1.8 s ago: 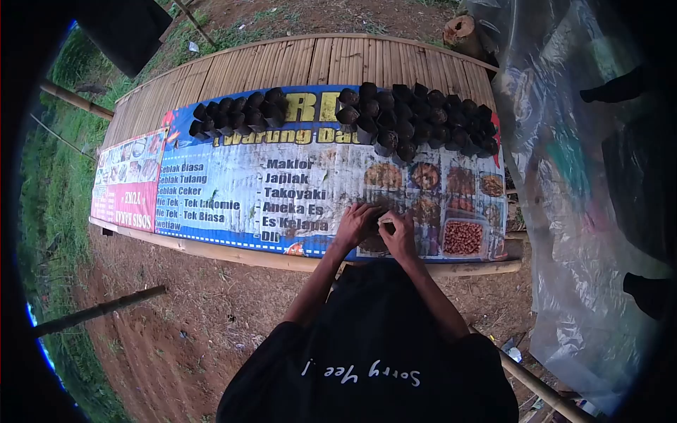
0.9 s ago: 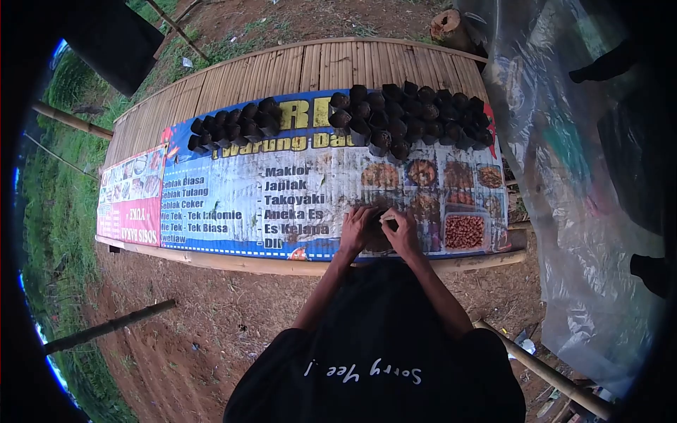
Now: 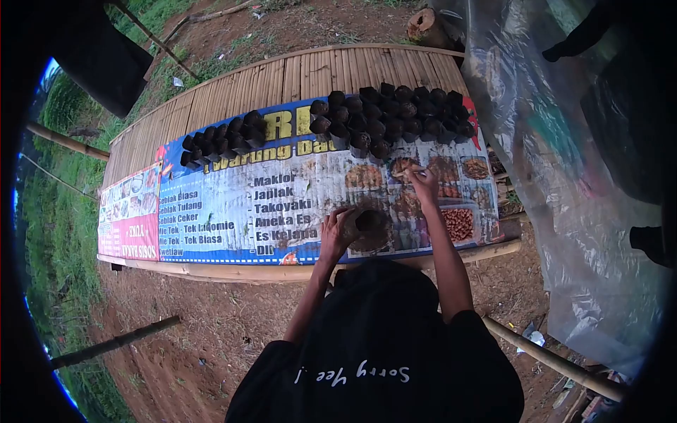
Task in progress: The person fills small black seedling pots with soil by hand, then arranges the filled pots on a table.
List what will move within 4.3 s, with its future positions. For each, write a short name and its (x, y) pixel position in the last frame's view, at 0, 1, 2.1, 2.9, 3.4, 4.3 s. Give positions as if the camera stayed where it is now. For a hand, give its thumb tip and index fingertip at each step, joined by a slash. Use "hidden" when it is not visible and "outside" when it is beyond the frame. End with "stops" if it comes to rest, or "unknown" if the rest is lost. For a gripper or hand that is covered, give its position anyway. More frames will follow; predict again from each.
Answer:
left hand: (359, 235)/(353, 210) (353, 239)/(350, 215) (363, 235)/(367, 208) (351, 228)/(353, 206) stops
right hand: (405, 175)/(413, 171) (451, 231)/(453, 226) (405, 230)/(409, 225) (371, 219)/(369, 218) (377, 213)/(387, 206) (367, 220)/(379, 211)

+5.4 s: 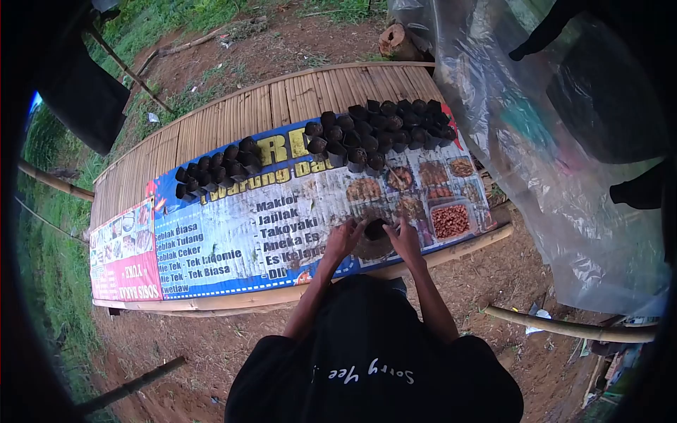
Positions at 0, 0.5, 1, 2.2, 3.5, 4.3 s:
right hand: (385, 225)/(395, 223) (384, 229)/(386, 229) (379, 231)/(382, 233) (377, 235)/(384, 248) (384, 229)/(388, 230) (382, 233)/(388, 234)

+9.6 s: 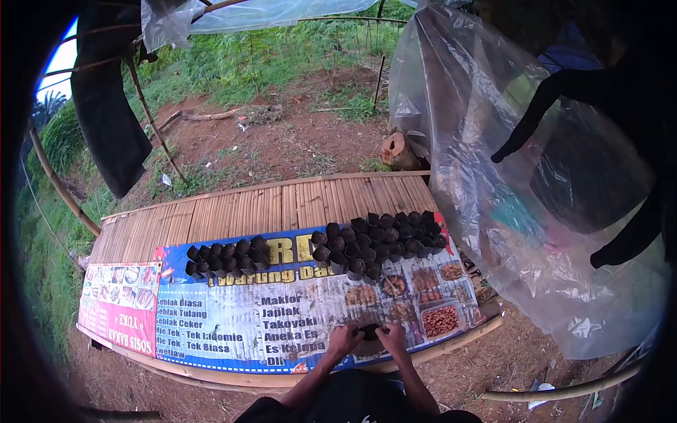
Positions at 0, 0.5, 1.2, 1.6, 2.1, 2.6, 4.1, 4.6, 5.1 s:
left hand: (362, 333)/(356, 332) (364, 326)/(354, 323) (361, 329)/(360, 323) (360, 330)/(357, 326) (364, 326)/(363, 323) (363, 327)/(355, 327) (357, 327)/(353, 324) (360, 323)/(356, 318) (360, 323)/(353, 318)

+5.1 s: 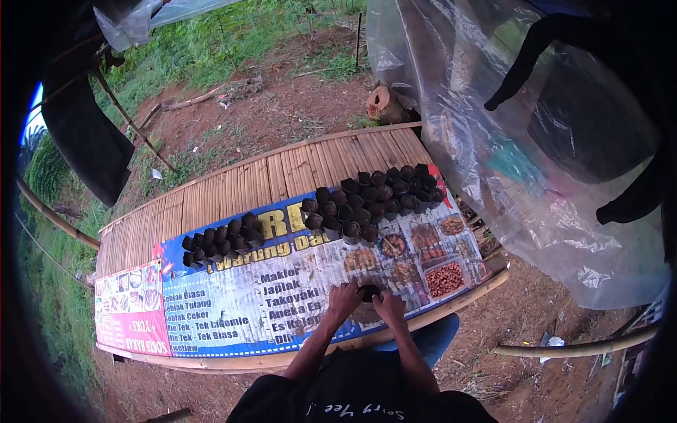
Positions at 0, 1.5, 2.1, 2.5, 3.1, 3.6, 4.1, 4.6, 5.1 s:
left hand: (361, 291)/(354, 286) (362, 298)/(359, 294) (362, 297)/(358, 294) (362, 297)/(358, 294) (361, 298)/(359, 294) (361, 300)/(356, 295) (367, 289)/(367, 287) (357, 295)/(351, 291) (360, 291)/(356, 289)
right hand: (374, 296)/(382, 299) (379, 294)/(384, 296) (380, 297)/(386, 299) (380, 298)/(385, 300) (380, 299)/(384, 301) (380, 303)/(384, 307) (373, 307)/(379, 313) (374, 291)/(382, 288) (374, 300)/(381, 299)

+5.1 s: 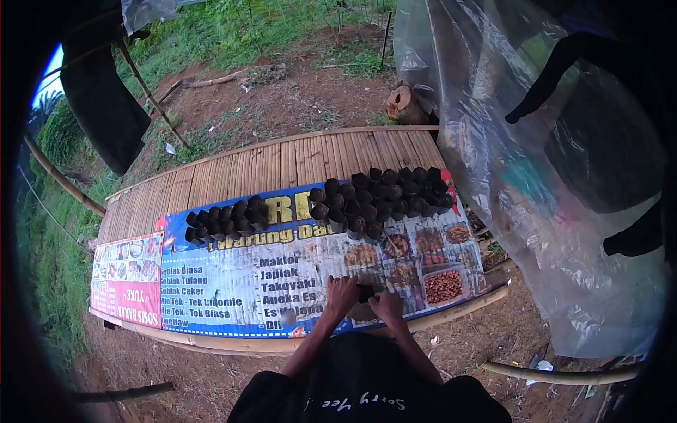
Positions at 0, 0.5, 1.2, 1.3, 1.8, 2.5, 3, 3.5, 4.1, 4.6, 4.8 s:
right hand: (370, 298)/(377, 298) (371, 295)/(378, 296) (364, 300)/(370, 312) (366, 300)/(370, 309) (372, 294)/(378, 295) (372, 296)/(377, 297) (372, 296)/(377, 297) (367, 297)/(378, 303) (372, 295)/(377, 296) (368, 292)/(377, 295) (365, 301)/(376, 305)

